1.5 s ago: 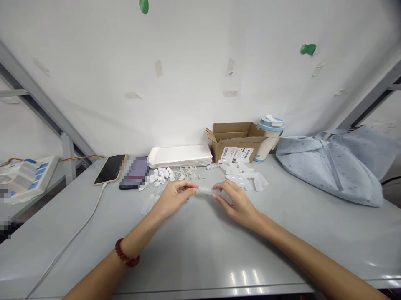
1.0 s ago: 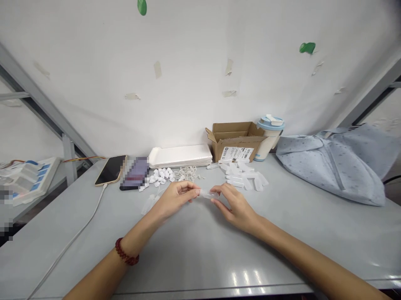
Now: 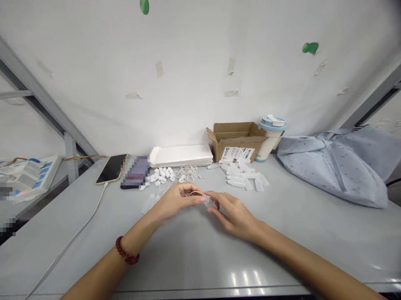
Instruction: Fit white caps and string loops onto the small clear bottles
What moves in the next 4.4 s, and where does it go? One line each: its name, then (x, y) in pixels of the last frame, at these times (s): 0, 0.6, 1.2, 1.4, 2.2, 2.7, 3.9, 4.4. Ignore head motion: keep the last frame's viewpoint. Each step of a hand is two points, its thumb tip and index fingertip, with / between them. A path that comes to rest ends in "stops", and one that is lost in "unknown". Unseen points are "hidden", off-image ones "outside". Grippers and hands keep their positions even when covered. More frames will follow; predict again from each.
small clear bottle: (209, 202) (208, 202) (210, 201) (209, 204) (173, 204) (176, 204) stops
white cap with string loop: (205, 197) (206, 190) (210, 191) (209, 194) (175, 195) (177, 196) hidden hidden
left hand: (206, 198)/(205, 197) (208, 202)/(205, 193) (213, 212)/(215, 192) (211, 212)/(215, 195) (176, 216)/(179, 200) (183, 214)/(182, 199) (186, 176)/(191, 168) (185, 176)/(186, 173)
right hand: (211, 210)/(204, 195) (210, 203)/(207, 194) (213, 196)/(206, 193) (211, 198)/(202, 196) (210, 202)/(206, 203) (210, 203)/(206, 204) (223, 170)/(215, 167) (221, 169)/(213, 169)

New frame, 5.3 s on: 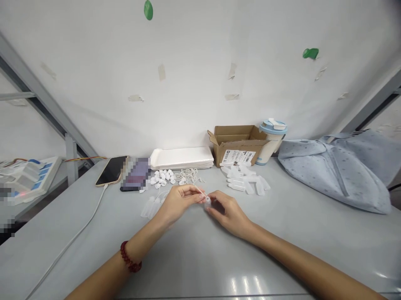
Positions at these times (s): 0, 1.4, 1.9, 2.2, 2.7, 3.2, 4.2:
small clear bottle: (207, 203) (207, 204) (207, 205) (210, 204) (210, 202) (210, 204) (192, 200)
white cap with string loop: (202, 193) (204, 199) (202, 199) (209, 199) (211, 196) (207, 194) (193, 189)
left hand: (205, 196)/(205, 193) (207, 202)/(210, 199) (206, 201)/(202, 204) (210, 203)/(206, 208) (211, 208)/(216, 195) (210, 211)/(214, 195) (189, 209)/(197, 189)
right hand: (209, 207)/(205, 202) (208, 210)/(204, 206) (208, 209)/(204, 202) (207, 207)/(207, 209) (209, 200)/(210, 208) (210, 199)/(203, 196) (203, 221)/(197, 201)

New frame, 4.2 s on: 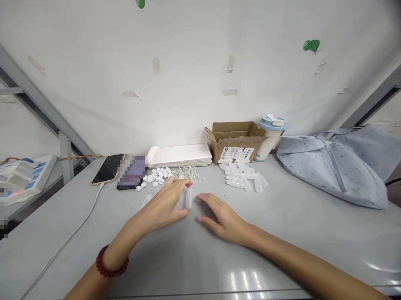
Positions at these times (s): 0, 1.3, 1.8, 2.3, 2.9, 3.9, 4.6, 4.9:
small clear bottle: (189, 197) (179, 211) stops
white cap with string loop: (190, 187) (182, 198) stops
left hand: (186, 206)/(194, 186) (184, 188)/(186, 184) (177, 182)/(185, 182) (175, 184)/(187, 179) (175, 176)/(179, 162) (175, 179)/(184, 178) (175, 182)/(183, 175) (176, 181)/(182, 179)
right hand: (200, 218)/(194, 199) (195, 243)/(184, 216) (201, 224)/(195, 210) (225, 179)/(225, 169) (228, 178)/(228, 170) (230, 174)/(224, 171) (224, 179)/(219, 176) (223, 181)/(218, 177)

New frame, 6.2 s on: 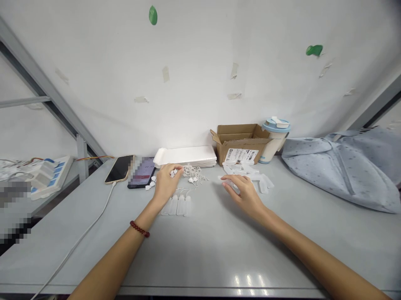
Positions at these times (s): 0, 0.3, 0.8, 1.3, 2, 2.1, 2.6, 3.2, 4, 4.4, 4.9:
small clear bottle: (229, 181) (225, 183) (220, 187) (215, 193) (214, 190) (214, 188) (218, 187) (221, 183) (216, 193) (214, 190) (215, 194)
white cap with string loop: hidden (183, 170) (193, 175) (200, 182) (205, 186) (206, 184) hidden hidden (211, 189) (209, 184) (215, 188)
left hand: (182, 169)/(184, 170) (182, 171)/(183, 171) (194, 174)/(193, 175) (200, 181)/(201, 182) (203, 185)/(206, 187) (204, 185)/(208, 186) (210, 196)/(216, 194) (195, 179)/(199, 175) (213, 191)/(216, 195) (207, 189)/(208, 183) (218, 206)/(220, 190)
right hand: (225, 183)/(221, 181) (224, 185)/(223, 184) (219, 189)/(222, 186) (216, 198)/(212, 182) (216, 196)/(211, 186) (217, 194)/(212, 185) (219, 190)/(214, 184) (223, 186)/(219, 181) (215, 199)/(213, 186) (216, 197)/(213, 188) (215, 194)/(217, 189)

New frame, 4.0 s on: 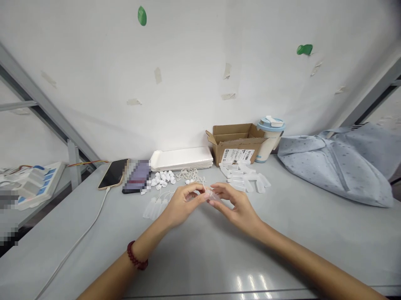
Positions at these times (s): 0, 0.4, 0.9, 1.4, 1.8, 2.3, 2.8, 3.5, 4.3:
small clear bottle: (212, 195) (210, 192) (211, 196) (192, 201) (191, 206) (191, 208) stops
white cap with string loop: (207, 191) (205, 186) (211, 189) (193, 192) (191, 197) stops
left hand: (209, 193)/(213, 197) (204, 191)/(204, 186) (215, 209)/(216, 192) (193, 213)/(196, 194) (192, 216)/(197, 201) (189, 222)/(196, 200) (189, 184)/(194, 179) stops
right hand: (212, 202)/(209, 189) (213, 199)/(210, 190) (212, 196)/(214, 191) (205, 224)/(196, 202) (204, 234)/(193, 208) stops

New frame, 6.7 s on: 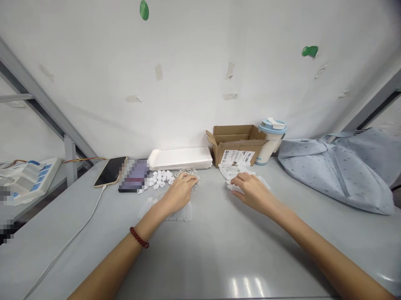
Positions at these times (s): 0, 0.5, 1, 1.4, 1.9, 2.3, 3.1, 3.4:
small clear bottle: (235, 187) (233, 190) (216, 196) (217, 198) (218, 195) (214, 202) (216, 208) (216, 209)
white cap with string loop: hidden (188, 173) (212, 189) (215, 191) (216, 189) (207, 196) (214, 199) (216, 200)
left hand: (190, 188)/(201, 184) (183, 182)/(191, 169) (202, 203)/(217, 189) (205, 207)/(219, 192) (206, 208)/(219, 199) (211, 199)/(210, 205) (208, 207)/(217, 198) (216, 219)/(220, 204)
right hand: (233, 189)/(231, 187) (238, 192)/(235, 192) (219, 201)/(216, 194) (219, 203)/(215, 192) (222, 199)/(217, 190) (219, 210)/(211, 201) (213, 211)/(212, 201) (213, 210)/(212, 203)

